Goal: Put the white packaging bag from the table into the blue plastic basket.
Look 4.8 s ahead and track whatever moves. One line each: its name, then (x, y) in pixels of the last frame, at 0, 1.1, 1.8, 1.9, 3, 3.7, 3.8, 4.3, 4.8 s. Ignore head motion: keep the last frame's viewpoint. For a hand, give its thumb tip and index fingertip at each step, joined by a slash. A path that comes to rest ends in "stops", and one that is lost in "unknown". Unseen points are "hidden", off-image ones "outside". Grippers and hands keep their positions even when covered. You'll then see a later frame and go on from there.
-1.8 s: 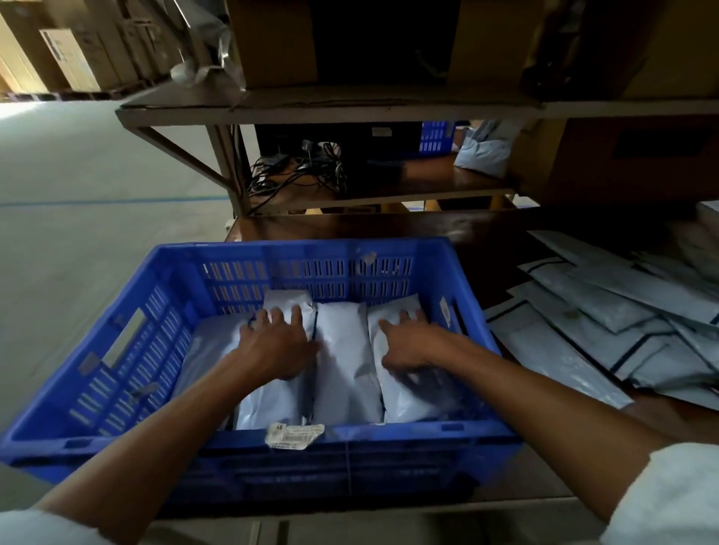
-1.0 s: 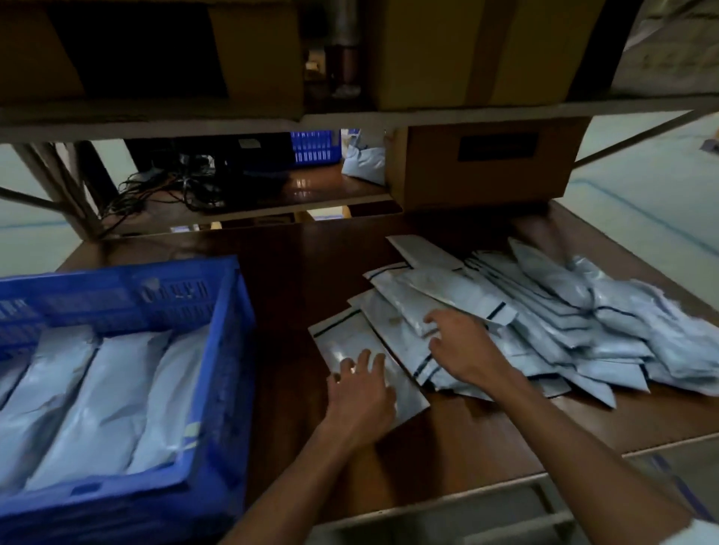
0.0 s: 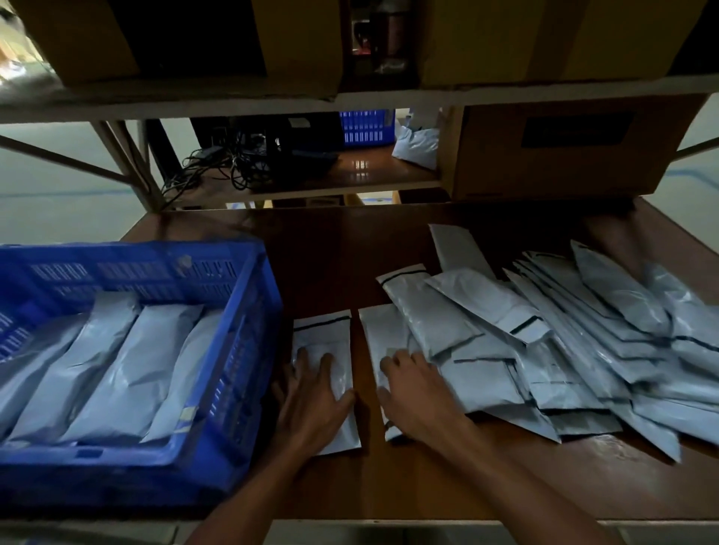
white bag with black stripe: (326, 382) (327, 357) outside outside (5, 365) hidden hidden hidden hidden
white bag with black stripe: (390, 369) (397, 364) (103, 293) (82, 312) (32, 375) (17, 368) stops
white bag with black stripe: (427, 311) (427, 311) (427, 311) (427, 311) (427, 311) (427, 311) (427, 311) (427, 311) (405, 316)
white bag with black stripe: (489, 303) (489, 303) (489, 303) (489, 303) (489, 303) (489, 303) (489, 303) (467, 308) (467, 326)
left hand: (357, 383)/(330, 348) (347, 356)/(341, 315) outside outside outside/(2, 329) (121, 292)/(124, 255) (202, 291)/(205, 252) (431, 337)/(424, 306) (436, 337)/(431, 293)
right hand: (379, 380)/(380, 357) (381, 358)/(381, 325) (17, 275)/(52, 247) outside/(31, 269) outside/(15, 370) (259, 279)/(254, 258) (340, 284)/(334, 263) (462, 317)/(471, 291) (451, 327)/(469, 304)

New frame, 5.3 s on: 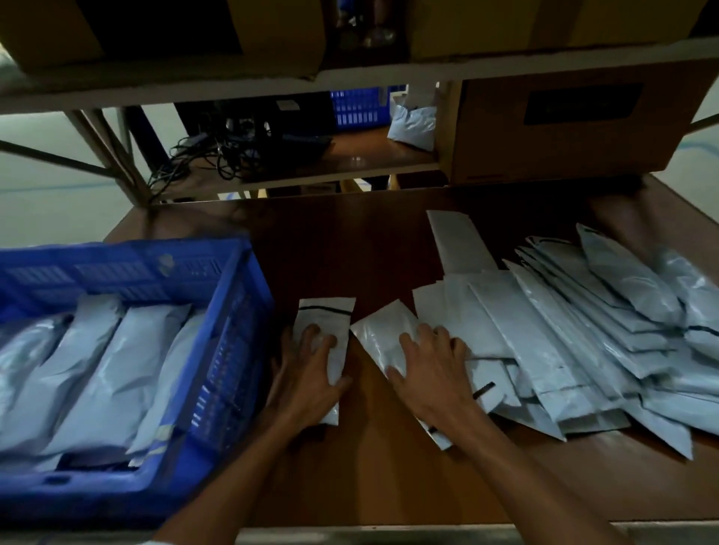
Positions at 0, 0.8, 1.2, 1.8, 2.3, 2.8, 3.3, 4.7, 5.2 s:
white bag with black stripe: (320, 357) (316, 358) (75, 215) (95, 370) stops
white bag with black stripe: (418, 371) (405, 375) (236, 253) (150, 372) (191, 371) (170, 385) stops
white packaging bag: hidden hidden hidden hidden hidden hidden hidden (451, 361) (455, 376)
white packaging bag: hidden hidden hidden hidden hidden hidden hidden (374, 339) (332, 340)
left hand: (354, 374)/(337, 338) (338, 366)/(324, 322) (125, 230)/(105, 160) (124, 351)/(114, 316) (139, 355)/(126, 316) (121, 308)/(109, 257) (437, 356)/(426, 307) (355, 367)/(362, 335) (321, 362)/(325, 341)
right hand: (389, 366)/(403, 341) (380, 366)/(379, 336) (240, 226)/(252, 183) (152, 360)/(174, 324) (179, 383)/(191, 331) (128, 291)/(137, 255) (501, 340)/(499, 310) (436, 378)/(434, 350) (443, 384)/(455, 356)

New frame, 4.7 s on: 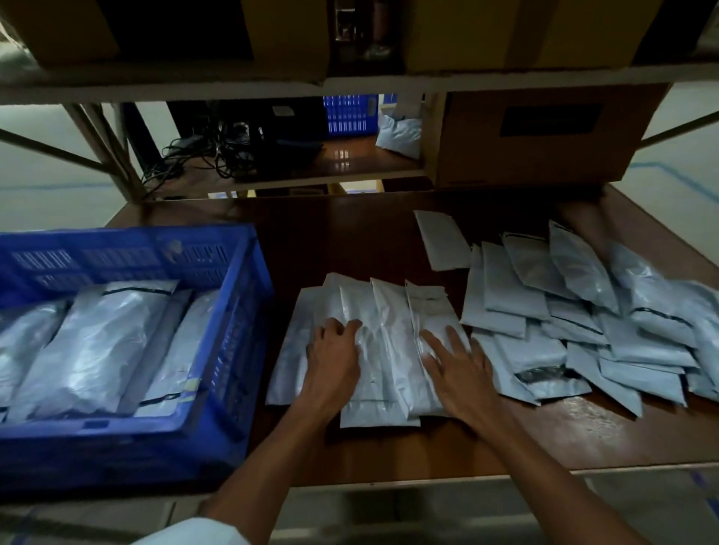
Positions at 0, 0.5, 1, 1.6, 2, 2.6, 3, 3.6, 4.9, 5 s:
white packaging bag: (354, 343) (345, 339) (335, 339) (217, 236) outside (47, 354) (40, 353) stops
white packaging bag: (438, 337) (442, 351) (441, 350) (341, 212) (101, 296) (190, 335) (178, 336) (181, 343) stops
white packaging bag: (368, 320) (331, 320) (331, 320) (331, 320) (331, 320) (331, 320) (331, 320) (331, 320) (320, 261) (277, 223)
white packaging bag: (399, 346) (405, 353) (405, 353) (405, 353) (405, 353) (405, 353) (405, 353) (405, 353) (411, 269) (375, 231)
white packaging bag: (298, 343) (301, 328) (294, 369) stops
white packaging bag: (376, 405) hidden hidden (354, 331) stops
left hand: (352, 345)/(358, 316) (321, 339)/(324, 322) (368, 345)/(344, 305) (240, 235)/(220, 175) (1, 297)/(18, 282) (59, 346)/(102, 330) (75, 332)/(89, 309) (311, 285)/(306, 238) (339, 275)/(322, 221) (289, 238)/(275, 185)
right hand: (425, 353)/(423, 330) (431, 360)/(441, 336) (427, 366)/(432, 334) (330, 234)/(336, 192) (73, 312)/(100, 306) (160, 360)/(201, 318) (156, 366)/(182, 334) (369, 270)/(373, 248) (395, 284)/(396, 248) (358, 244)/(359, 209)

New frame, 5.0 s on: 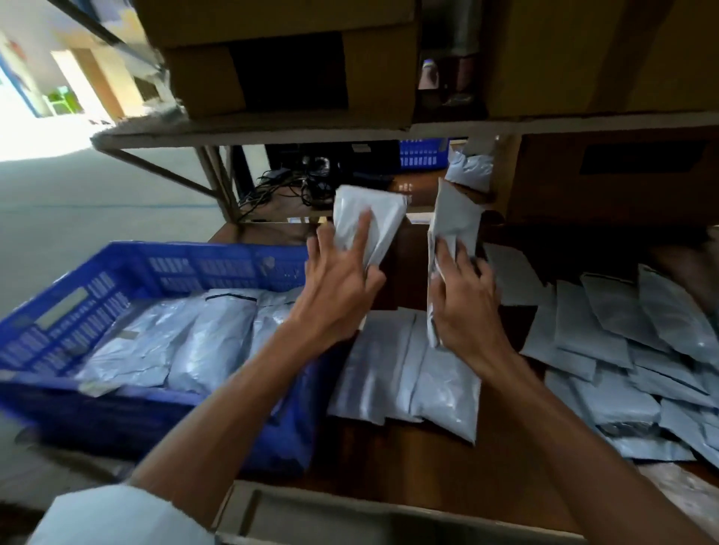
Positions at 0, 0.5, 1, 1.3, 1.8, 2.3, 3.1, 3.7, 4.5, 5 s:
white packaging bag: (365, 247) (112, 281) (115, 334) (132, 339) (125, 339) (125, 334) (125, 334) (125, 334) hidden hidden
white packaging bag: (453, 261) (195, 285) (251, 328) (262, 337) (263, 340) (264, 356) (264, 356) (264, 356) (264, 356) hidden
white packaging bag: (365, 369) (365, 369) (365, 369) (365, 369) (365, 369) (365, 369) (391, 364) (384, 346) (119, 302) (145, 329)
white bag with black stripe: (447, 388) (447, 388) (447, 388) (447, 388) (447, 388) (447, 388) (482, 382) (486, 369) (231, 311) (267, 336)
left hand: (374, 261)/(365, 215) (125, 276)/(116, 241) (134, 318)/(117, 295) (145, 339)/(136, 307) (146, 333)/(139, 300) (269, 278)/(274, 241) (422, 386)/(395, 345) (404, 359)/(401, 320) (125, 301)/(123, 272) (152, 340)/(142, 310)
right hand: (434, 271)/(436, 240) (199, 294)/(205, 267) (241, 332)/(268, 312) (251, 342)/(282, 314) (249, 345)/(285, 318) (324, 255)/(319, 249) (458, 383)/(466, 357) (462, 378)/(462, 336) (221, 302)/(232, 269) (247, 334)/(271, 304)

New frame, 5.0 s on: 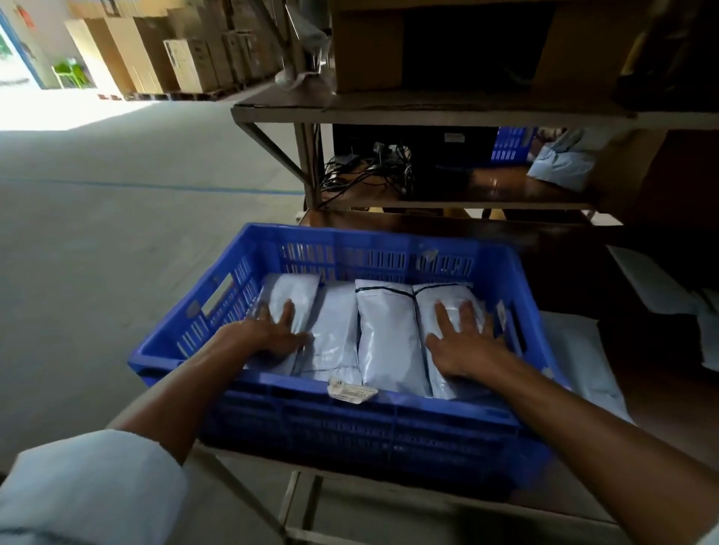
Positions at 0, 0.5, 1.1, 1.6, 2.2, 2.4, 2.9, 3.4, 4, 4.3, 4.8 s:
white packaging bag: (283, 320) (280, 321) (259, 315) (259, 315) (259, 315) (259, 315) (259, 315) (259, 315) (259, 315) hidden hidden
white packaging bag: (584, 365) (584, 365) (584, 365) (579, 370) (565, 359) (550, 361) (562, 397) (567, 419) (528, 231) (308, 289) (275, 326)
white packaging bag: (652, 281) (652, 281) (652, 281) (652, 281) (638, 286) (628, 310) (653, 370) (660, 400) (613, 238) (417, 269) (342, 322)
left hand: (309, 334)/(284, 300) (306, 333)/(284, 301) (647, 323)/(637, 273) (648, 400)/(609, 350) (611, 346)/(578, 315) (587, 349)/(568, 316) (613, 393)/(586, 352) (593, 419)/(587, 377) (549, 218)/(534, 170) (330, 276)/(319, 261) (299, 314)/(280, 287)
right hand: (428, 334)/(440, 301) (420, 339)/(438, 307) (652, 321)/(643, 297) (718, 370)/(698, 346) (621, 304)/(622, 288) (612, 333)/(611, 316) (637, 382)/(634, 350) (651, 415)/(635, 377) (622, 255)/(612, 209) (411, 275)/(406, 243) (317, 320)/(331, 305)

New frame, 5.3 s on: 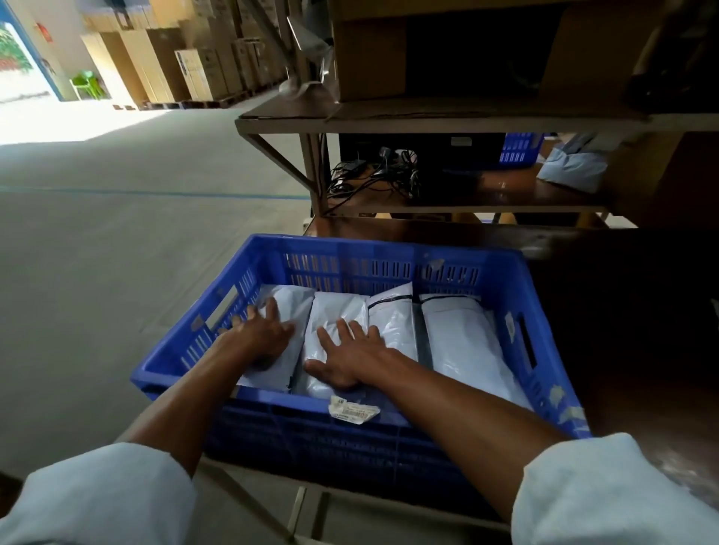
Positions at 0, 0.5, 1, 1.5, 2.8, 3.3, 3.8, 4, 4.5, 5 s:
white packaging bag: outside outside outside outside (607, 424) (598, 409) (447, 255) (368, 310) (384, 341) (391, 344)
white bag with black stripe: outside outside outside outside (705, 426) (701, 414) (606, 261) (478, 295) (473, 350) (468, 357)
white packaging bag: outside outside outside outside (705, 349) (670, 361) stops
left hand: (294, 320)/(269, 293) (527, 278)/(509, 232) outside outside (670, 440)/(607, 385) (667, 418)/(614, 384) (490, 262)/(459, 219) (400, 310)/(391, 292) (420, 326)/(401, 298) (421, 350)/(407, 311)
right hand: (307, 361)/(322, 324) (586, 265)/(575, 240) outside outside (687, 433)/(673, 380) (704, 419)/(681, 370) (577, 233)/(567, 188) (460, 275)/(459, 245) (443, 318)/(456, 285) (438, 338)/(446, 302)

